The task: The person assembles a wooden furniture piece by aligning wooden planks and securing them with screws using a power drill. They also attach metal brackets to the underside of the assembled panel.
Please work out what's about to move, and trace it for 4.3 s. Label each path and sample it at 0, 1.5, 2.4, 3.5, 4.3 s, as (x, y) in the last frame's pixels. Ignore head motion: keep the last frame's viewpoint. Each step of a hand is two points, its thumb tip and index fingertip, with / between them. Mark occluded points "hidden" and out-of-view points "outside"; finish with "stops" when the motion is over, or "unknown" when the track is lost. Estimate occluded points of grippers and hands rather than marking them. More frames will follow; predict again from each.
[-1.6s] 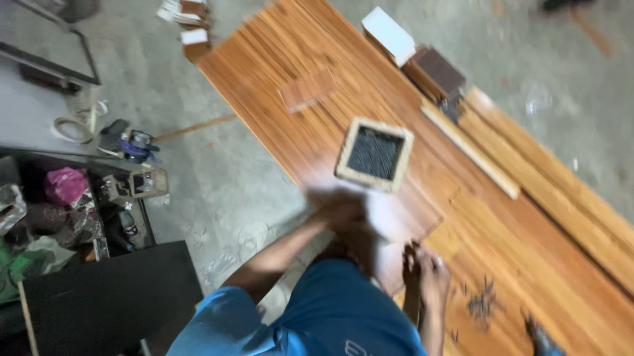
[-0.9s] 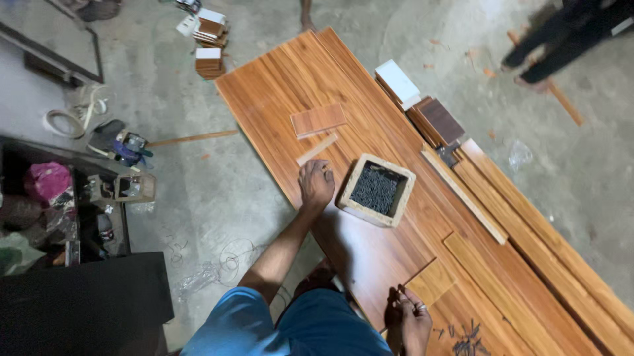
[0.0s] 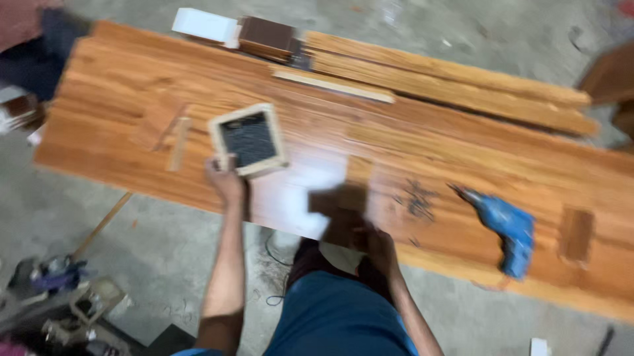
square wooden box of screws: (249, 140) (252, 164) stops
blue power drill: (507, 223) (499, 225) (493, 213) (499, 236) (464, 245)
short pale chipboard strip: (179, 143) (179, 143) (186, 131) hidden outside
long light wooden plank: (485, 170) (485, 170) (485, 170) (485, 170) (503, 185)
left hand: (233, 159)/(225, 157) (335, 178)/(332, 175) (187, 160)/(184, 159) (452, 187)/(449, 173) (467, 186)/(472, 169)
right hand: (369, 225)/(359, 227) (511, 247)/(525, 232) (456, 211)/(457, 198) (511, 259)/(510, 244) outside

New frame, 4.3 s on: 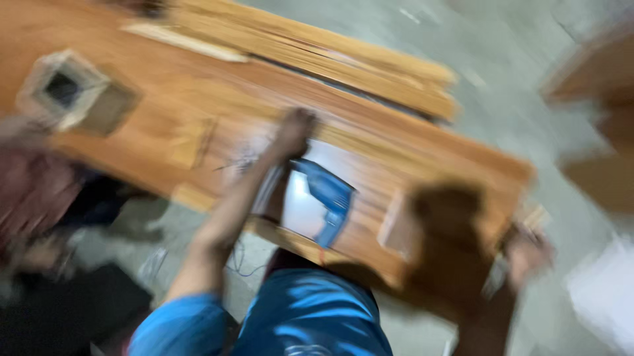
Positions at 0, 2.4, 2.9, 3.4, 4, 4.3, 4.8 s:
short pale chipboard strip: (525, 229) hidden hidden hidden (529, 245) (523, 260) (521, 258)
long light wooden plank: (362, 146) (356, 144) (355, 139) (359, 145) (352, 142) (350, 145) (346, 144)
left hand: (309, 135)/(315, 117) (350, 176)/(356, 165) (349, 170)/(355, 161) (349, 179)/(356, 168) (352, 162)/(369, 149) (356, 171)/(373, 151) (351, 172)/(366, 151)

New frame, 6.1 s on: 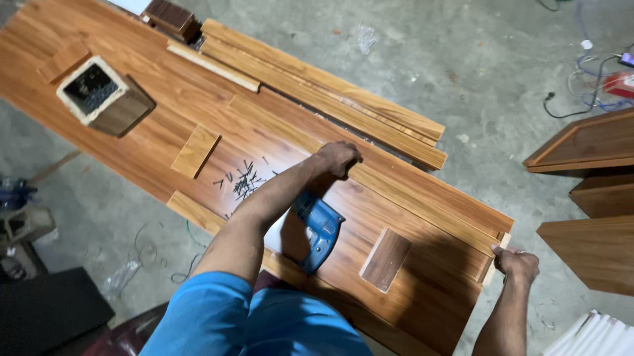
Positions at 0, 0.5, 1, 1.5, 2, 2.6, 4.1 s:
short pale chipboard strip: (496, 259) (488, 262) (481, 269) (478, 269) (508, 261) (510, 250) (499, 254)
small dark brown wooden block: (385, 259) (385, 259) (385, 259) (385, 259) (396, 261) (406, 252) (466, 261)
long light wooden plank: (357, 173) (349, 174) (346, 174) (414, 195) stops
left hand: (344, 174)/(359, 161) (340, 171)/(351, 165) (335, 177)/(345, 165) (257, 170)/(256, 164) (388, 277)/(379, 256) (413, 268)/(402, 241) (486, 243)/(495, 222)
right hand: (493, 245)/(504, 253) (483, 247)/(494, 252) (477, 246)/(479, 255) (481, 244)/(479, 259) (507, 251)/(517, 261) (518, 238)/(522, 244) (496, 255)/(503, 248)

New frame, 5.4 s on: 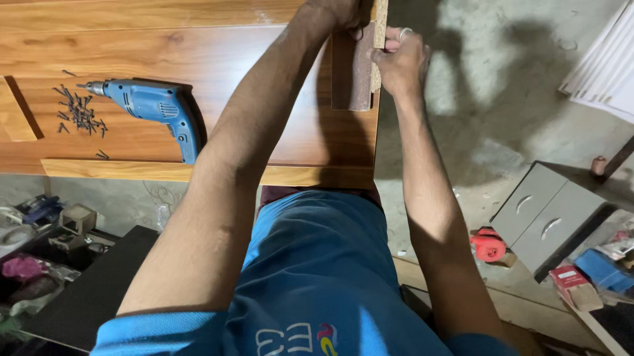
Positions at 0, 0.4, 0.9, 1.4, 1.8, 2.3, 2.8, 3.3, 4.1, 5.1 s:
blue power drill: (157, 105) (157, 105) (157, 105) (157, 105) (157, 105) (157, 105) (158, 120) (238, 168) (432, 266) (452, 149)
short pale chipboard strip: (378, 44) (379, 41) (379, 42) (382, 46) (384, 42) (361, 60) (317, 98) stops
small dark brown wooden block: (353, 67) (352, 65) (353, 67) (355, 72) (357, 69) (278, 149) stops
bunch of black screws: (80, 113) (80, 113) (80, 113) (80, 113) (80, 113) (80, 113) (72, 112) (144, 109) (311, 159) (324, 142)
left hand: (366, 24)/(361, 14) (362, 28)/(363, 11) (360, 34)/(370, 6) (359, 34)/outside (361, 24)/outside (305, 42)/(307, 12) (48, 145)/(35, 132) (87, 128)/(91, 121) (273, 179)/(284, 175) (286, 156)/(295, 149)
right hand: (372, 51)/(385, 31) (370, 51)/(384, 31) (369, 51)/(386, 30) (371, 58)/(380, 39) (371, 54)/(381, 37) (342, 64)/(359, 54) (134, 168)/(141, 153) (204, 226)/(216, 204) (402, 332)/(446, 312) (446, 240)/(439, 192)

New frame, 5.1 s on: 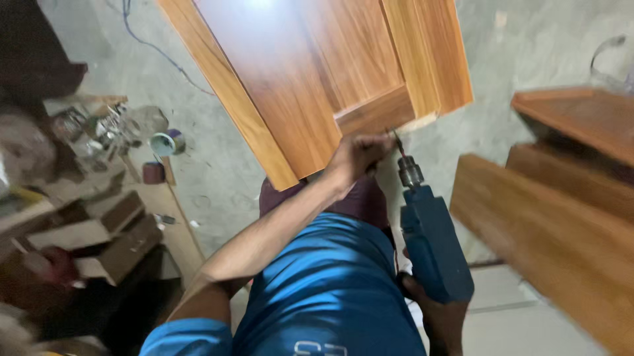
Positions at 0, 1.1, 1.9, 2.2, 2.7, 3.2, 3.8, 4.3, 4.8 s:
blue power drill: (434, 242) (474, 205) (483, 227) (477, 205) (470, 178) (475, 206) (478, 205) (483, 196) (492, 204)
bunch of black screws: (374, 150) hidden hidden hidden hidden (379, 140) (386, 134) (388, 125) (404, 141)
left hand: (389, 145)/(394, 148) (353, 113)/(349, 79) (343, 114)/(340, 92) (352, 113)/(347, 89) (356, 113)/(343, 75) (347, 113)/(353, 107) (347, 111)/(348, 109) (350, 103)/(350, 106) (360, 123)/(365, 120)
right hand: (403, 282)/(424, 258) (450, 233)/(472, 186) (485, 189)/(486, 202) (478, 189)/(481, 183) (442, 191)/(452, 145) (454, 232)/(453, 185) (449, 239)/(447, 207) (443, 228)/(451, 185) (442, 236)/(448, 197)

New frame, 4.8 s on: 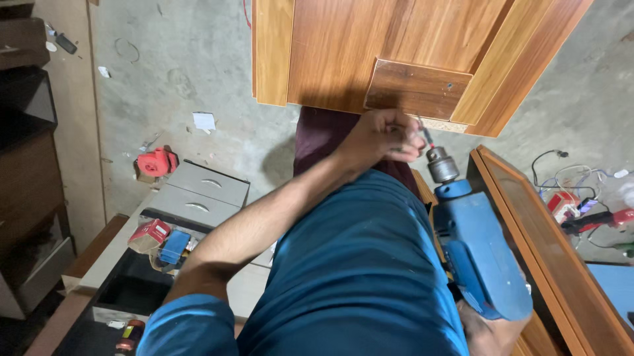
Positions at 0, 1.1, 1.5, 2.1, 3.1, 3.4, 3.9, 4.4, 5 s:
blue power drill: (479, 250) (488, 237) (474, 217) (457, 212) (524, 222) (498, 224) (500, 219) (493, 169) (524, 139)
short pale chipboard strip: (428, 123) (395, 110) (394, 120) stops
bunch of black screws: (404, 136) hidden hidden hidden (391, 50) (427, 84) (423, 81) (430, 92) hidden
left hand: (418, 135)/(417, 129) (385, 112)/(406, 48) (385, 106)/(411, 68) (391, 94)/(409, 62) (407, 46)/(414, 41) (426, 67)/(432, 68) (431, 65)/(436, 69) (436, 76)/(441, 78) (436, 90)/(440, 93)
right hand: (461, 298)/(481, 262) (464, 289)/(497, 254) (455, 254)/(492, 213) (462, 250)/(496, 197) (478, 270)/(507, 228) (484, 267)/(501, 242) (487, 253)/(515, 220) (476, 204)/(516, 172) (495, 208)/(543, 158)

